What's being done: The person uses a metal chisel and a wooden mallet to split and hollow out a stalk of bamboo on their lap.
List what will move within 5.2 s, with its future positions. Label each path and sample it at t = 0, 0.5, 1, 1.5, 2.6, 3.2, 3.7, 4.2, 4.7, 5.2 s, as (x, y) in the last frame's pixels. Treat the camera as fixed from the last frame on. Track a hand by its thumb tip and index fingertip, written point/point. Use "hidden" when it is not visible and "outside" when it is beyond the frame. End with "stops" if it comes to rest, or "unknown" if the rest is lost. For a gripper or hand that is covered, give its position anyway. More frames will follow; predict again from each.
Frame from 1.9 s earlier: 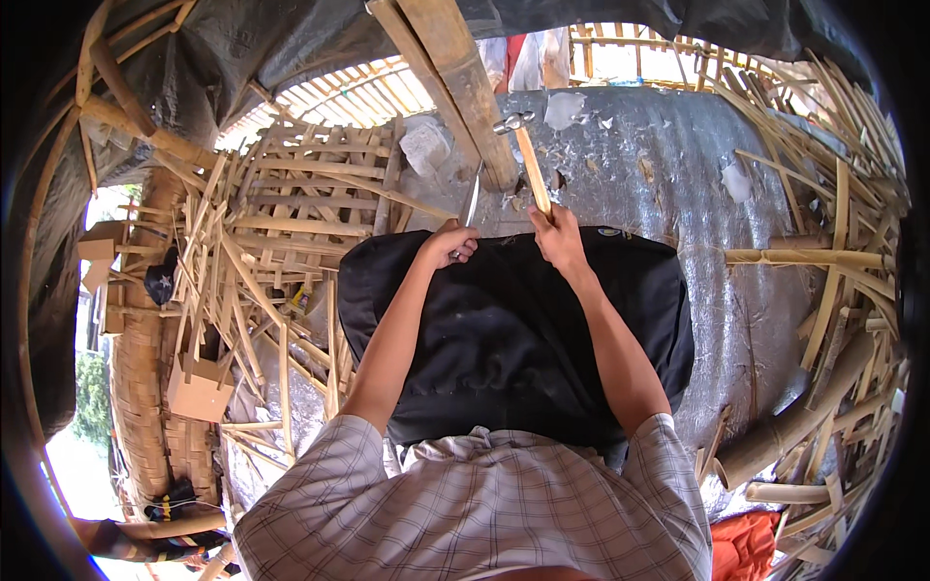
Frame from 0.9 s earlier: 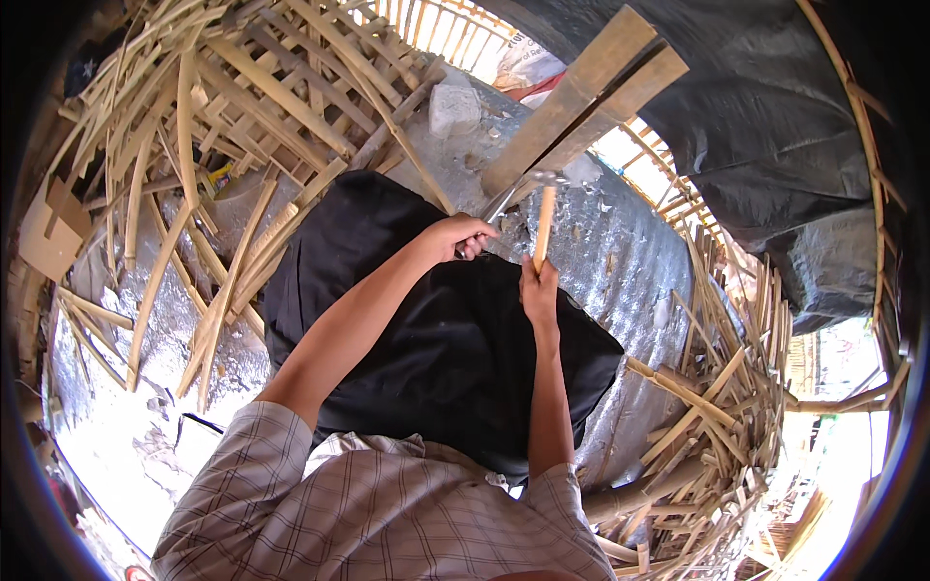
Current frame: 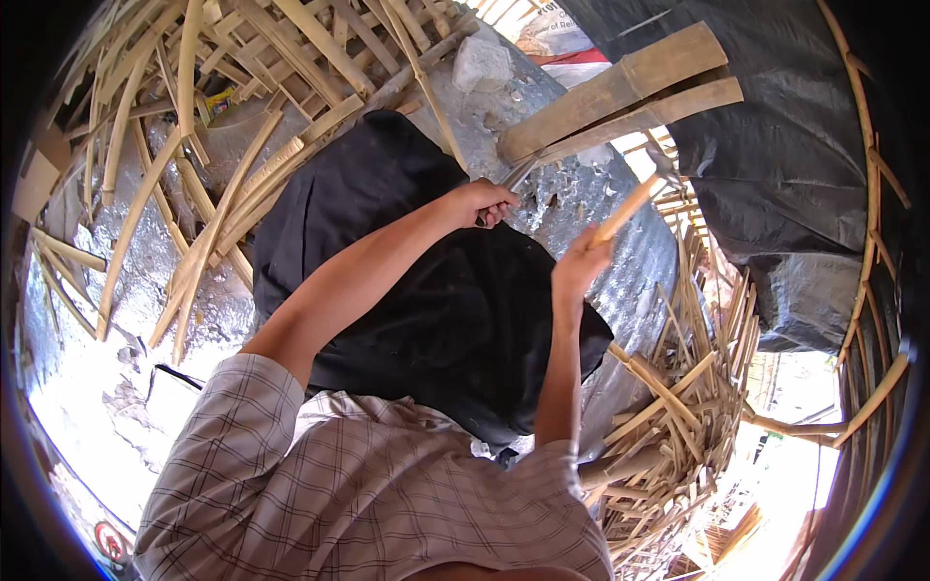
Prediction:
wooden-handled hammer: (628, 209) (629, 204) (633, 207) (609, 206) (593, 191) (553, 205) (562, 214) (564, 197) (525, 180) (560, 199)
steel chisel knife: (516, 176) (513, 175) (513, 177) (508, 180) (488, 178) (493, 181) (524, 195) (511, 102) (497, 134) (524, 147)
split bamboo half, wide: (607, 94) (610, 94) (618, 97) (613, 101) (607, 101) (625, 105) (625, 105) (625, 105) (626, 95) (655, 142)
split bamboo half, narrow: (639, 119) (640, 114) (640, 113) (632, 116) (634, 181) (605, 216) stops
left hand: (519, 205)/(508, 202) (513, 204)/(502, 203) (509, 204)/(498, 203) (503, 206)/(491, 204) (485, 202)/(476, 201) (483, 201)/(472, 197) (492, 219)/(482, 212) (505, 153)/(494, 157) (494, 163)/(481, 166) (519, 179)/(492, 177)
right hand: (592, 224)/(585, 237) (591, 218)/(585, 229) (584, 213)/(578, 222) (572, 214)/(571, 218) (571, 218)/(568, 231) (538, 221)/(535, 232) (540, 214)/(541, 224) (538, 209)/(540, 216) (493, 203)/(499, 216) (524, 219)/(528, 232)

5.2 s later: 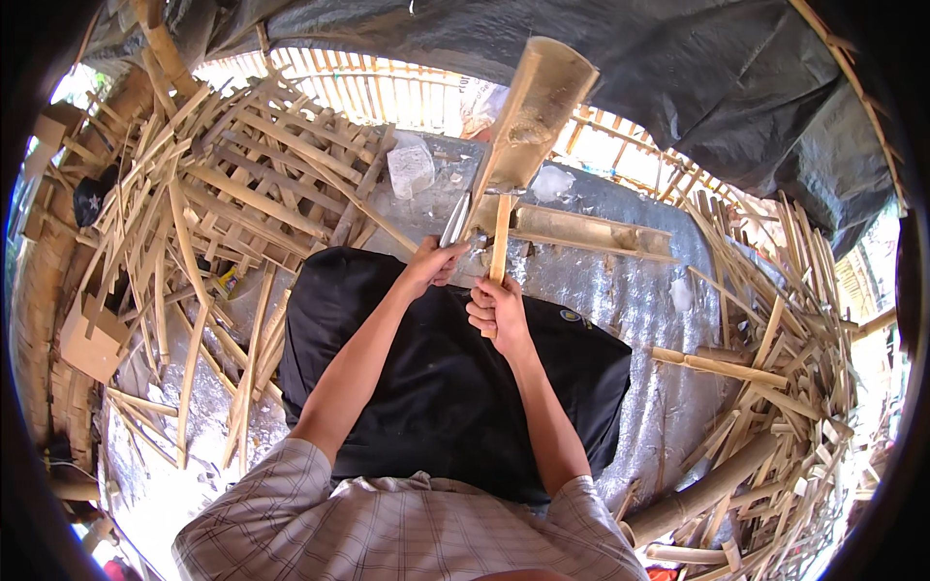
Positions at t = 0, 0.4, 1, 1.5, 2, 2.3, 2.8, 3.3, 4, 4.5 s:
wooden-handled hammer: (500, 244) (515, 237) (503, 238) (475, 255) (468, 274) (505, 256) (553, 260) (517, 266) (519, 252) (520, 246)
steel chisel knife: (458, 218) (464, 216) (445, 201) (409, 196) (342, 204) (350, 208) (388, 177) (456, 164) (452, 167) (447, 174)
split bamboo half, wide: (522, 138) (530, 133) (491, 123) (417, 147) (352, 180) (349, 186) (413, 173) (495, 148) (554, 144) (547, 162)
left hand: (469, 246)/(445, 257) (475, 243)/(464, 256) (464, 225)/(447, 231) (437, 212)/(427, 234) (375, 199)/(358, 195) (380, 201)/(361, 198) (428, 199)/(398, 173) (472, 204)/(458, 180) (477, 218)/(458, 196) (463, 219)/(450, 204)
right hand: (478, 279)/(487, 289) (494, 282)/(500, 283) (483, 287)/(495, 292) (461, 302)/(477, 299) (453, 302)/(470, 303) (482, 285)/(491, 288) (531, 274)/(543, 284) (495, 289)/(507, 293) (496, 281)/(504, 285) (496, 282)/(504, 282)

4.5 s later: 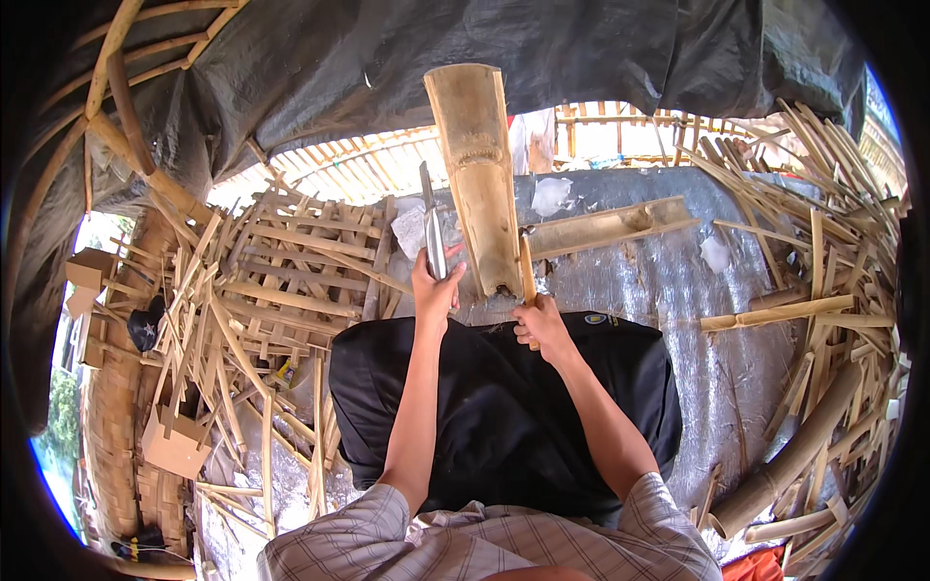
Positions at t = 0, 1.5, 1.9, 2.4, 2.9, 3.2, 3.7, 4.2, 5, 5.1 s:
wooden-handled hammer: (526, 270) (519, 278) (520, 278) (514, 281) (524, 295) (536, 286) (681, 12) outside (551, 180) (551, 146)
steel chisel knife: (433, 229) (407, 180) (417, 168) (414, 181) (434, 197) (415, 201) (419, 214) (409, 239) (415, 231) (402, 217)
split bamboo half, wide: (478, 171) (478, 171) (478, 171) (478, 171) (478, 171) (478, 171) (429, 228) (423, 230) (418, 216) (410, 211)
left hand: (462, 264)/(447, 255) (400, 203)/(439, 220) (414, 193)/(448, 211) (437, 187)/(455, 205) (460, 211)/(474, 234) (432, 227)/(447, 250) (439, 236)/(460, 267) (424, 264)/(446, 302) (422, 263)/(441, 296) (414, 253)/(433, 285)
right hand: (515, 312)/(523, 309) (509, 319)/(516, 321) (508, 321)/(514, 322) (505, 320)/(512, 322) (515, 325)/(521, 326) (528, 325)/(536, 329) (679, 176)/(667, 213) (717, 130)/(726, 238) (593, 229)/(623, 232) (610, 213)/(639, 229)

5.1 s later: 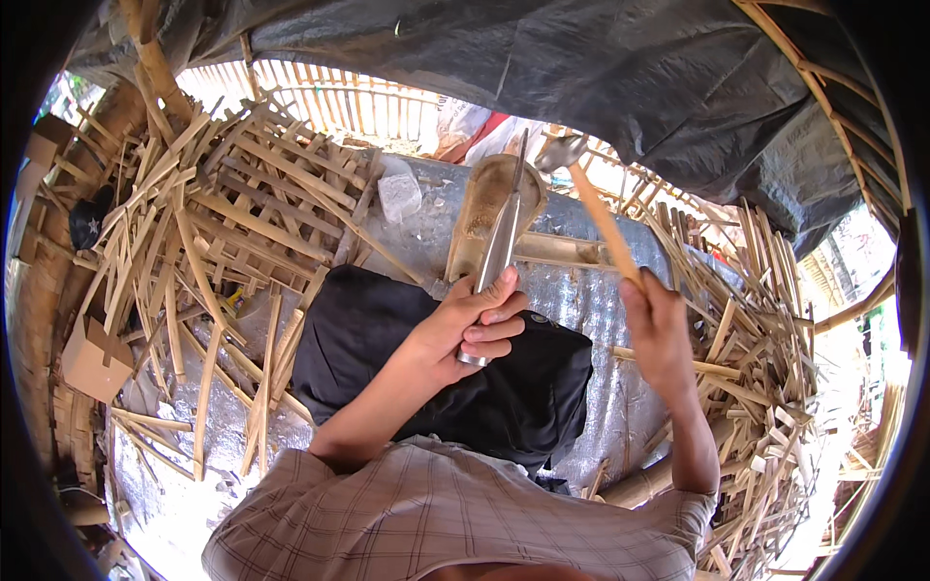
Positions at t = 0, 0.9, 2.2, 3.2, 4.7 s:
wooden-handled hammer: (603, 221) (607, 199) (591, 206) (637, 187) (583, 270)
steel chisel knife: (503, 235) (518, 228) (529, 242) (537, 257) (513, 256)
split bamboo half, wide: (482, 218) (495, 214) (507, 222) (506, 230) (492, 220)
left hand: (506, 268)/(512, 295) (527, 256)/(515, 289) (535, 281)/(519, 313) (544, 287)/(533, 316) (505, 290)/(505, 312)
right hand: (625, 284)/(631, 295) (634, 258)/(642, 269) (608, 253)/(618, 261) (650, 258)/(656, 274) (592, 326)/(559, 368)

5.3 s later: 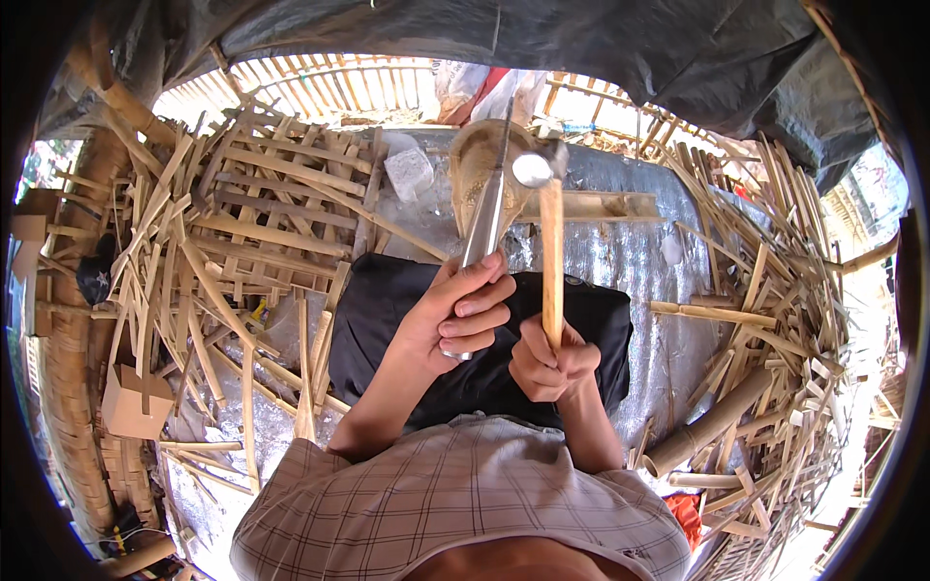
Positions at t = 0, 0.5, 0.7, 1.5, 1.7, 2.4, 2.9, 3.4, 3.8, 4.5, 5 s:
wooden-handled hammer: (552, 254) (620, 314) (584, 310) (541, 286) (571, 285) (558, 258) (558, 268) (546, 258) (573, 197) (616, 216) (642, 221)
steel chisel knife: (487, 215) (474, 184) (465, 169) (503, 233) (507, 251) (515, 295) (513, 302) (515, 288) (524, 271) (527, 258) (531, 248)
split bamboo half, wide: (477, 174) (498, 159) (504, 153) (534, 183) (527, 195) (533, 211) (531, 214) (524, 211) (518, 221) (517, 210) (516, 204)
left hand: (489, 253)/(486, 280) (466, 233)/(462, 247) (440, 205)/(444, 228) (494, 276)/(501, 296) (504, 297)/(508, 313) (524, 313)/(524, 322) (524, 318)/(523, 326) (517, 317)/(518, 328) (521, 312)/(522, 326) (529, 291)/(534, 305) (534, 280)/(540, 295)
right hand: (574, 348)/(559, 364) (578, 329)/(579, 344) (571, 314)/(576, 325) (532, 306)/(538, 306) (552, 316)/(558, 317) (602, 259)/(564, 212) (600, 267)/(563, 215) (596, 257)/(555, 221) (594, 224)/(574, 180) (634, 267)/(638, 263) (667, 274)/(672, 284)

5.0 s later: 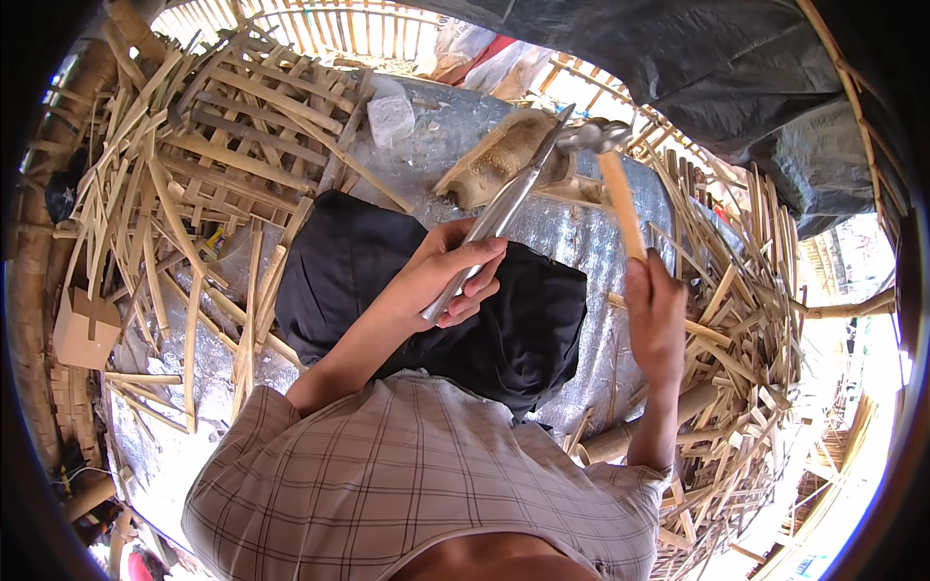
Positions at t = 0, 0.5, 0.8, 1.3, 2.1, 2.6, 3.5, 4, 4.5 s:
wooden-handled hammer: (622, 208) (720, 237) (696, 213) (602, 209) (654, 199) (664, 219) (612, 57) (652, 47) (671, 58)
steel chisel knife: (503, 208) (496, 195) (508, 204) (513, 207) (518, 202) (494, 172) (428, 51) stops
split bamboo half, wide: (497, 160) (493, 151) (502, 158) (505, 158) (517, 157) (521, 141) (474, 117) stops
left hand: (500, 241)/(503, 258) (492, 228)/(494, 247) (503, 234)/(504, 252) (507, 237)/(507, 255) (507, 229)/(506, 249) (485, 214)/(483, 214) (384, 79)/(383, 59) stops
right hand: (638, 265)/(640, 277) (662, 267)/(651, 276) (653, 258)/(650, 264) (618, 265)/(625, 276) (643, 268)/(648, 276) (633, 270)/(622, 286) (622, 113)/(625, 132) (632, 80)/(635, 99) (638, 73)/(647, 83)

